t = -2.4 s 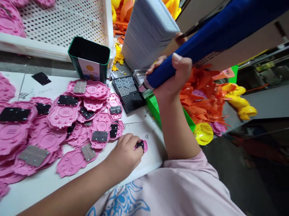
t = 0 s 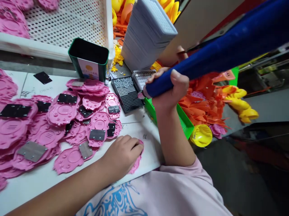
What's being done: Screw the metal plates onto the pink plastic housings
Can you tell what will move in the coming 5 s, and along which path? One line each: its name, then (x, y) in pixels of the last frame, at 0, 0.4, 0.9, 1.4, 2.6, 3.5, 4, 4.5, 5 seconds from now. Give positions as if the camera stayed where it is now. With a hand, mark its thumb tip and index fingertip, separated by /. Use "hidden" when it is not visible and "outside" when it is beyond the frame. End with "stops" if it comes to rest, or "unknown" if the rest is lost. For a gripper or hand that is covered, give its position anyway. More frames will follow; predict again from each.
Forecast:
blue electric screwdriver: (219, 49) (194, 40) (192, 38) (216, 115) (205, 162) (198, 39) (195, 41) (204, 39) (213, 135)
left hand: (137, 151)/(143, 148) (135, 153)/(140, 150) (134, 152)/(140, 149) (137, 152)/(137, 149) (138, 153)/(136, 149) (137, 154)/(136, 150) (137, 154)/(136, 150) (136, 154)/(136, 149) (140, 151)/(138, 145)
right hand: (172, 71)/(164, 77) (154, 62)/(147, 71) (153, 61)/(147, 70) (212, 127)/(206, 93) (195, 179)/(191, 139) (153, 62)/(148, 70) (153, 65)/(147, 72) (156, 59)/(152, 71) (220, 149)/(215, 128)

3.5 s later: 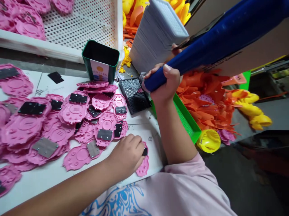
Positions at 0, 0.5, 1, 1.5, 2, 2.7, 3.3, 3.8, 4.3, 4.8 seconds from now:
blue electric screwdriver: (217, 42) (212, 44) (223, 42) (230, 142) (228, 155) (218, 162) (228, 184) hidden (269, 162) (235, 189)
pink housing with black plate: (143, 160) (143, 160) (143, 160) (143, 159) (144, 160) (143, 160) (143, 161) (138, 148) (150, 171) (155, 175)
left hand: (142, 156)/(141, 151) (142, 156)/(142, 152) (142, 156)/(141, 151) (146, 152)/(144, 147) (146, 149)/(145, 150) (141, 153)/(143, 151) (142, 153)/(143, 152) (138, 156)/(137, 145) (164, 166)/(159, 137) outside/(195, 206)
right hand: (166, 65)/(159, 72) (165, 67)/(158, 74) (169, 62)/(163, 74) (238, 157)/(233, 135) (222, 174)/(215, 157) (206, 184)/(200, 158) (187, 196)/(186, 152) (276, 211)/(211, 154) outside/(203, 145) (270, 202)/(223, 180)

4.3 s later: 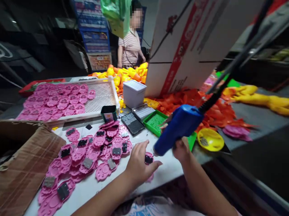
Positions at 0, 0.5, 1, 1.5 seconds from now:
blue electric screwdriver: (177, 129) (192, 155) (193, 161) (188, 142)
left hand: (160, 162)/(151, 142) (185, 205)/(179, 178) (185, 213)/(175, 180) (157, 189)/(150, 169)
right hand: (179, 140)/(162, 134) (270, 177)/(224, 170) unknown

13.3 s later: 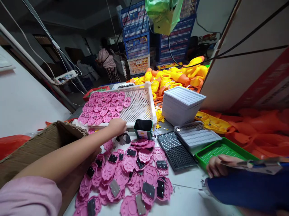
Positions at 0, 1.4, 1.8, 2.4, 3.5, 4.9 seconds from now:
left hand: (126, 128)/(123, 125) (138, 106)/(136, 104) (142, 108)/(134, 101) (142, 101)/(136, 97) outside (126, 144)/(128, 139)

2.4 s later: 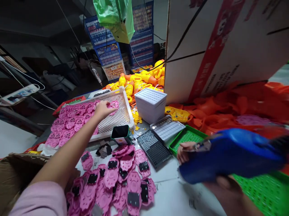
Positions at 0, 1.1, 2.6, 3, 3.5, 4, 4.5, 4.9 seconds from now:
blue electric screwdriver: (230, 156) (222, 165) hidden (231, 167) (235, 161) (233, 153) (231, 151) (232, 147)
pink plastic housing: hidden outside outside outside outside outside (179, 215) outside
black metal plate: hidden hidden (109, 154) (113, 146) (135, 172) outside outside outside
left hand: (116, 109)/(110, 105) outside (108, 158)/(110, 151) (112, 151)/(114, 144) (108, 142)/(108, 144) outside outside/(177, 215) outside
right hand: (200, 147)/(186, 137) (224, 188)/(190, 152) unknown

